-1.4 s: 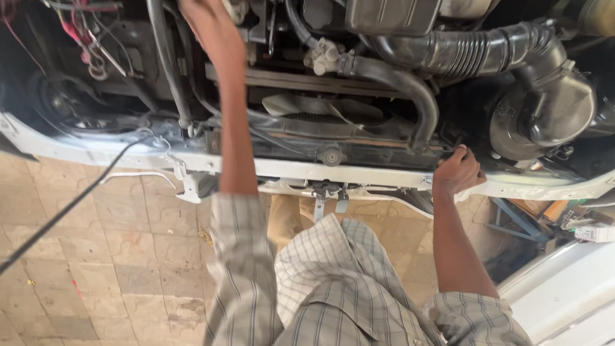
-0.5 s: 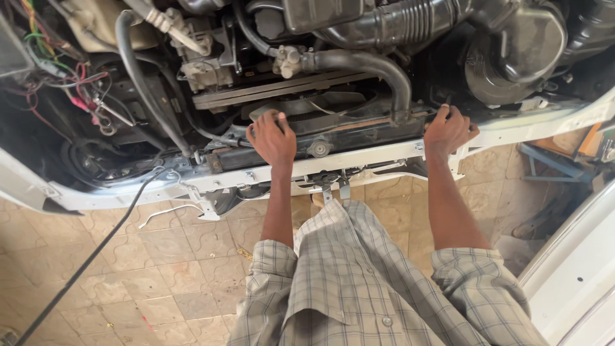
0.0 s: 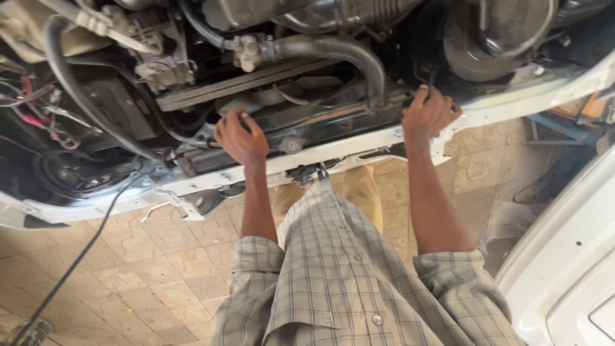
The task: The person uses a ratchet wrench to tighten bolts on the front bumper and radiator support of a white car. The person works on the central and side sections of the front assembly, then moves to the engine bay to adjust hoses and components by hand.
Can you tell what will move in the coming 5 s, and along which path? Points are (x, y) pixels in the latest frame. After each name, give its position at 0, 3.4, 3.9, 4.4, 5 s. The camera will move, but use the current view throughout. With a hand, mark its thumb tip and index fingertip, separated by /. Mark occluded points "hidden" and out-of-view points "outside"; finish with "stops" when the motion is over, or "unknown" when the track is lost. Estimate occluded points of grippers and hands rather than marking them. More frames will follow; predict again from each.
left hand: (244, 115)/(243, 110) (359, 118)/(352, 114) (365, 111)/(358, 106) (365, 105)/(357, 100) (374, 114)/(366, 110)

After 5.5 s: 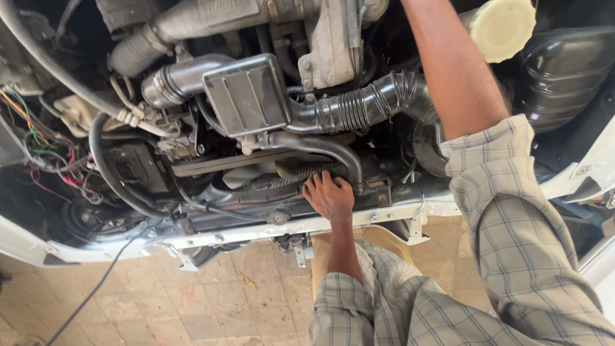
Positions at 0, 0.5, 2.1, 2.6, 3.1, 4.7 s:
left hand: (333, 180)/(327, 175) (335, 182)/(328, 176) (340, 185)/(335, 180) (339, 194)/(332, 188) (340, 195)/(335, 190) (344, 186)/(336, 179)

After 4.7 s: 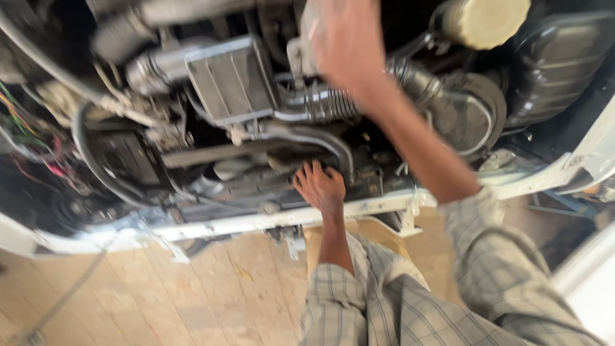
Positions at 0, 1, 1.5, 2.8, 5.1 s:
left hand: (326, 171)/(317, 164) (328, 173)/(319, 167) (324, 169)/(313, 165) (232, 123)/(233, 119) (131, 159)/(127, 163)
right hand: (311, 60)/(309, 35) (298, 89)/(307, 90) unknown

